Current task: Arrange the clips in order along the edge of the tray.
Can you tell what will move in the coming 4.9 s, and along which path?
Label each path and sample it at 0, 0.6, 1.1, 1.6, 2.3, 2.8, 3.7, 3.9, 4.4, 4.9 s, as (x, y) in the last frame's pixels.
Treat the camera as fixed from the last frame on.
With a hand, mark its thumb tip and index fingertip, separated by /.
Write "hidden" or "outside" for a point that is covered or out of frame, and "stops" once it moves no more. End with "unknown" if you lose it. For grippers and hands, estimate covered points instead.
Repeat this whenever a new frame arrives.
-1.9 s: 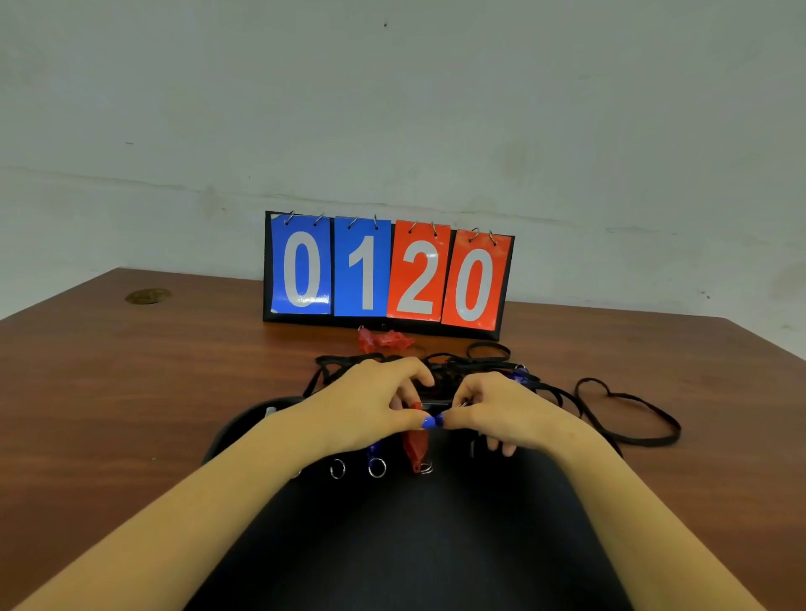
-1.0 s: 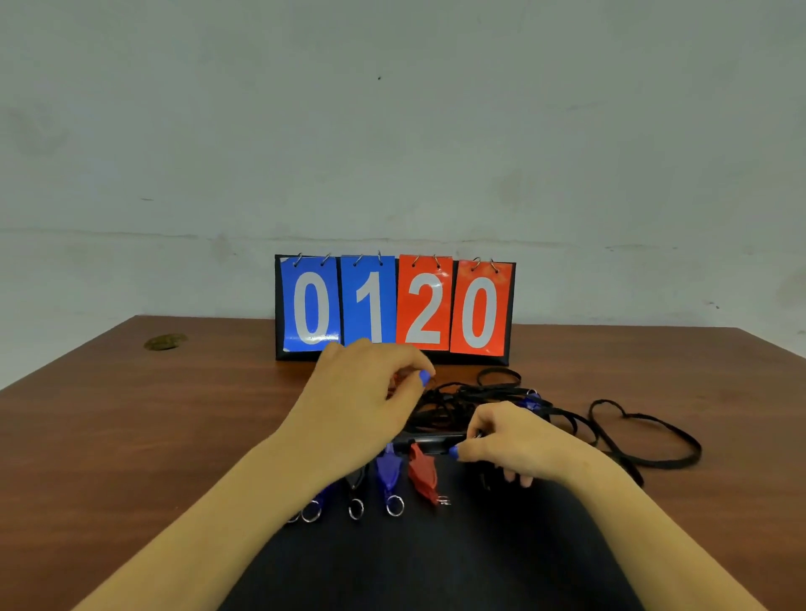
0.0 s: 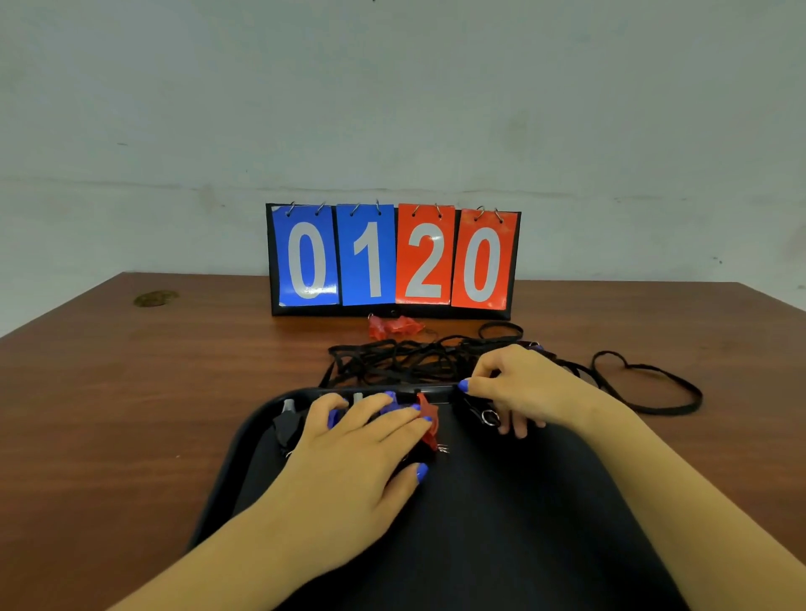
black whistle with ring: (480, 406) (489, 422) (468, 421) (463, 423) (461, 421) (471, 420) stops
red whistle with ring: (379, 328) (379, 328) (379, 328) (379, 328) (379, 328) (379, 328) (393, 328) (382, 328) (362, 270) (496, 345)
red whistle with ring: (404, 326) (404, 326) (404, 326) (404, 326) (404, 326) (404, 326) (410, 327) (401, 326) (442, 298) (547, 379)
left hand: (416, 475)/(420, 438) (375, 436)/(398, 415) (411, 464)/(418, 430) (411, 468)/(418, 429) (400, 444)/(412, 426) (415, 402)/(416, 405) (391, 322)/(397, 305) (389, 336)/(392, 319) (372, 271)/(373, 251) (496, 348)/(516, 277)
right hand: (459, 378)/(469, 394) (447, 398)/(473, 398) (459, 380)/(467, 390) (452, 401)/(454, 385) (458, 384)/(460, 388) (571, 309)/(558, 304) (420, 320)/(400, 303) (413, 325)/(397, 316) (454, 304)/(436, 278) (550, 376)/(535, 368)

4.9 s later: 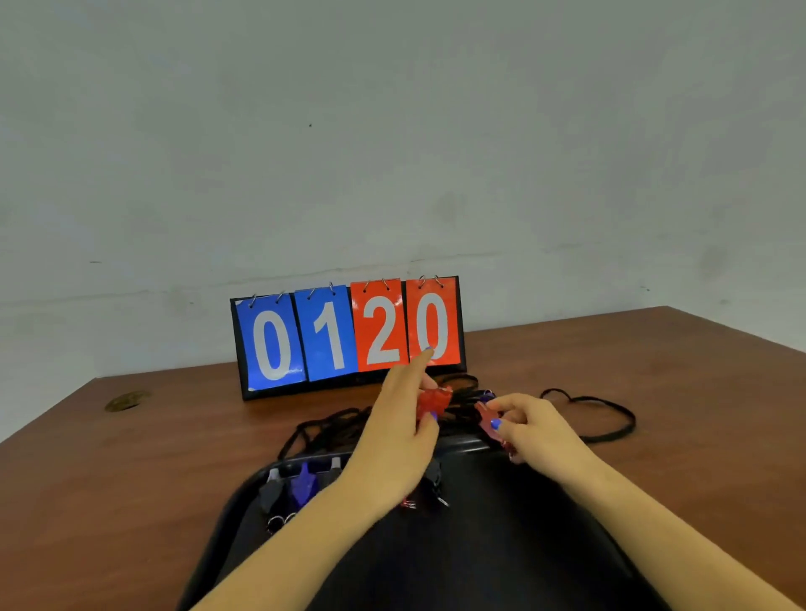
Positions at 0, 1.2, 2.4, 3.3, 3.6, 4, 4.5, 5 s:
red whistle with ring: (435, 402) (499, 494) (484, 479) (479, 477) (478, 474) (472, 467) stops
red whistle with ring: (492, 423) (499, 441) (519, 481) (516, 468) (513, 472) (502, 471) (500, 470) (497, 465)
left hand: (436, 404)/(442, 340) (476, 494)/(510, 483) (458, 500)/(479, 479) (469, 485)/(481, 458) (478, 500)/(482, 476) (465, 485)/(477, 466) (411, 456)/(422, 449) (434, 468)/(444, 438)
right hand: (494, 420)/(481, 415) (495, 429)/(494, 413) (495, 446)/(494, 445) (512, 434)/(504, 442) (500, 451)/(493, 433) (497, 466)/(482, 432) (488, 459)/(477, 432) (489, 465)/(474, 429)

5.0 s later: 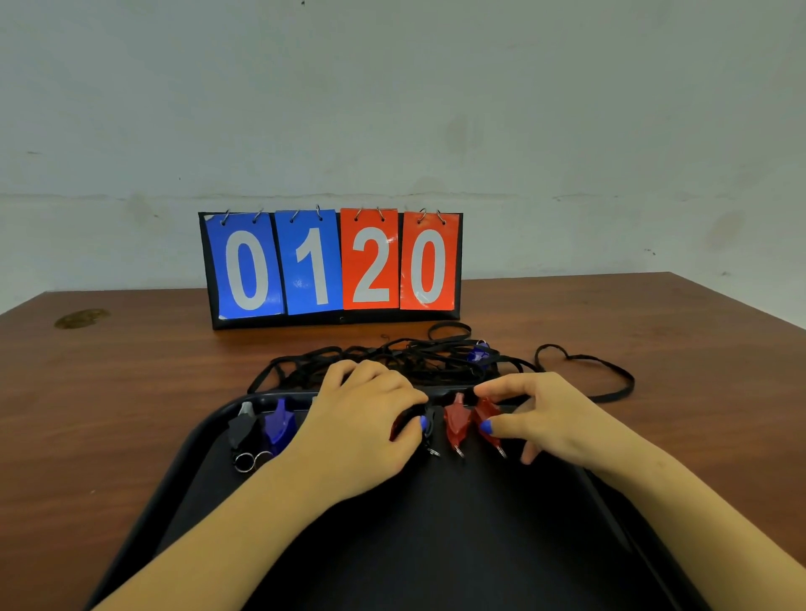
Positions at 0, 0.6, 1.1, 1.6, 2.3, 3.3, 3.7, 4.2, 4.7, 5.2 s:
blue whistle with ring: (480, 353) (480, 353) (480, 353) (480, 353) (480, 353) (479, 356) (530, 337) (535, 405) (527, 417) (524, 412)
left hand: (423, 418)/(434, 386) (434, 414)/(433, 393) (435, 416)/(432, 401) (427, 399)/(430, 392) (431, 398)/(442, 385) (433, 396)/(446, 409) (419, 392)/(447, 372) (430, 390)/(451, 381) (422, 405)/(440, 395) (420, 406)/(437, 396)
right hand: (480, 418)/(466, 379) (448, 431)/(448, 398) (452, 430)/(454, 403) (489, 411)/(473, 378) (485, 414)/(468, 375) (493, 365)/(479, 355) (532, 332)/(554, 336) (524, 400)/(554, 411) (513, 430)/(539, 419) (506, 410)/(535, 409)

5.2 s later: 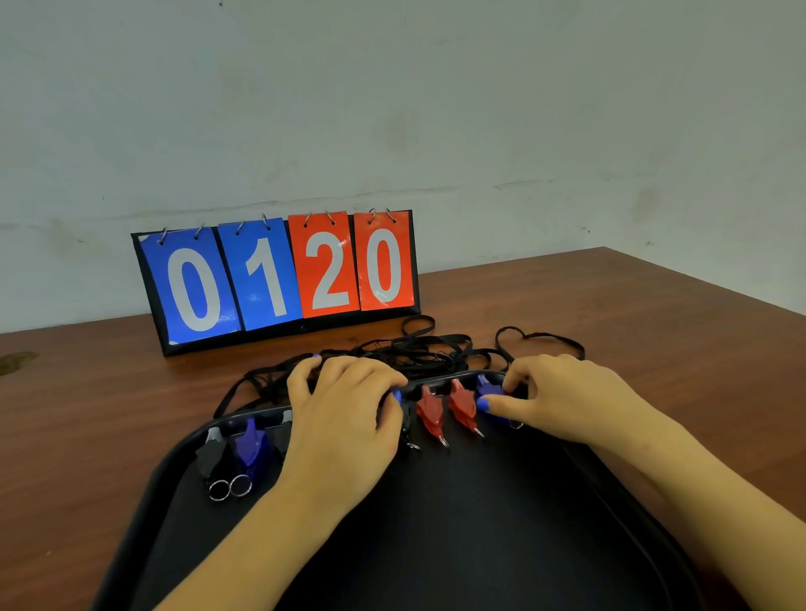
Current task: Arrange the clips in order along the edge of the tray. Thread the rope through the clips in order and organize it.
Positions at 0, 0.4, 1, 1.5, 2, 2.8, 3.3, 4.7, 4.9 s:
blue whistle with ring: (491, 394) (465, 384) stops
black lanyard cord: hidden hidden hidden hidden (334, 354) (77, 400) (69, 376) (307, 366) (311, 369)
tangled bunch of black cords: (365, 355) (365, 355) (365, 355) (365, 355) (365, 355) (365, 355) (365, 355) (186, 394) (171, 402)
left hand: (393, 403)/(409, 391) (351, 286)/(372, 272) (177, 378)/(197, 361) (152, 440)/(173, 408) (149, 451)/(171, 394) (80, 373)/outside (4, 398)/(33, 357) (133, 431)/(92, 451) (134, 423)/(81, 469)
right hand: (474, 395)/(501, 389) (509, 380)/(507, 378) (492, 372)/(489, 369) (483, 362)/(501, 359) (336, 328)/(341, 333) (16, 366)/(13, 371) (270, 311)/(258, 312) (544, 291)/(543, 292) (545, 289)/(545, 290)

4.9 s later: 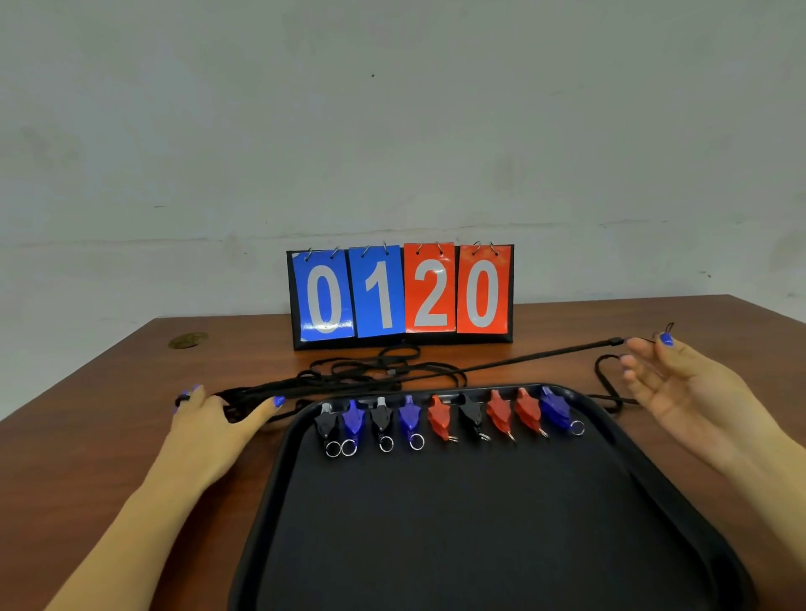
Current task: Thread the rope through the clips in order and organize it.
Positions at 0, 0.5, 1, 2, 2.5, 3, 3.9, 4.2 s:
black lanyard cord: (422, 375) (434, 393) (454, 418) (476, 360) (454, 490) (457, 493) (465, 494) (465, 494)
black lanyard cord: (609, 382) (609, 382) (609, 382) (609, 382) (609, 382) (609, 382) (628, 380) (613, 342)
tangled bunch of black cords: (338, 380) (311, 394) stops
left hand: (283, 397)/(241, 426) (217, 415)/(196, 395) (327, 402)/(349, 367) (318, 364)/(336, 359) unknown
right hand: (651, 333)/(651, 334) (667, 332)/(658, 330) (652, 331)/(654, 332) (690, 316)/(696, 316) (675, 420)/(677, 437) (670, 429)/(666, 446) (640, 390)/(645, 401) (658, 339)/(657, 340)

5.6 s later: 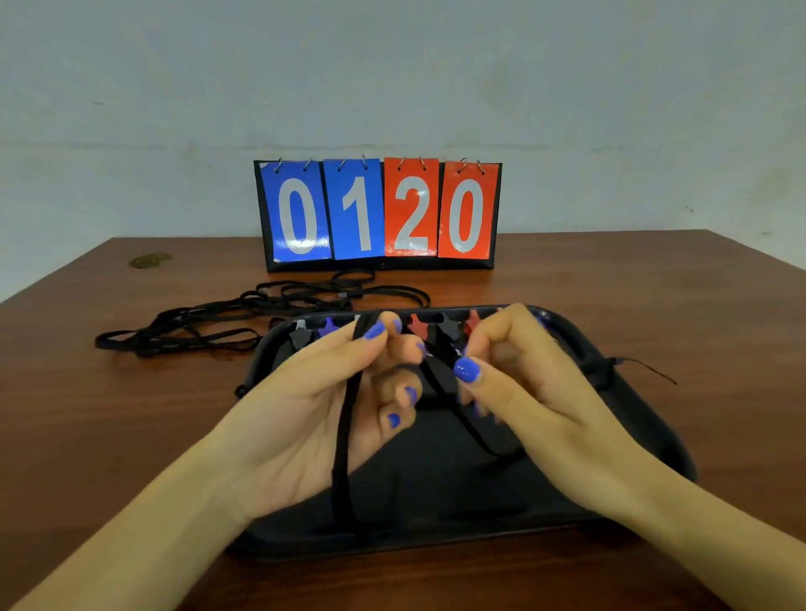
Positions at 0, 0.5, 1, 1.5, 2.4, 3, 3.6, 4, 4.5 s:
black lanyard cord: (422, 372) (431, 340) (439, 314) (444, 392) (453, 393) (439, 392) (429, 389) stops
tangled bunch of black cords: (252, 312) (252, 312) (252, 312) (252, 312) (252, 312) (252, 312) (252, 312) (236, 302) (195, 293)

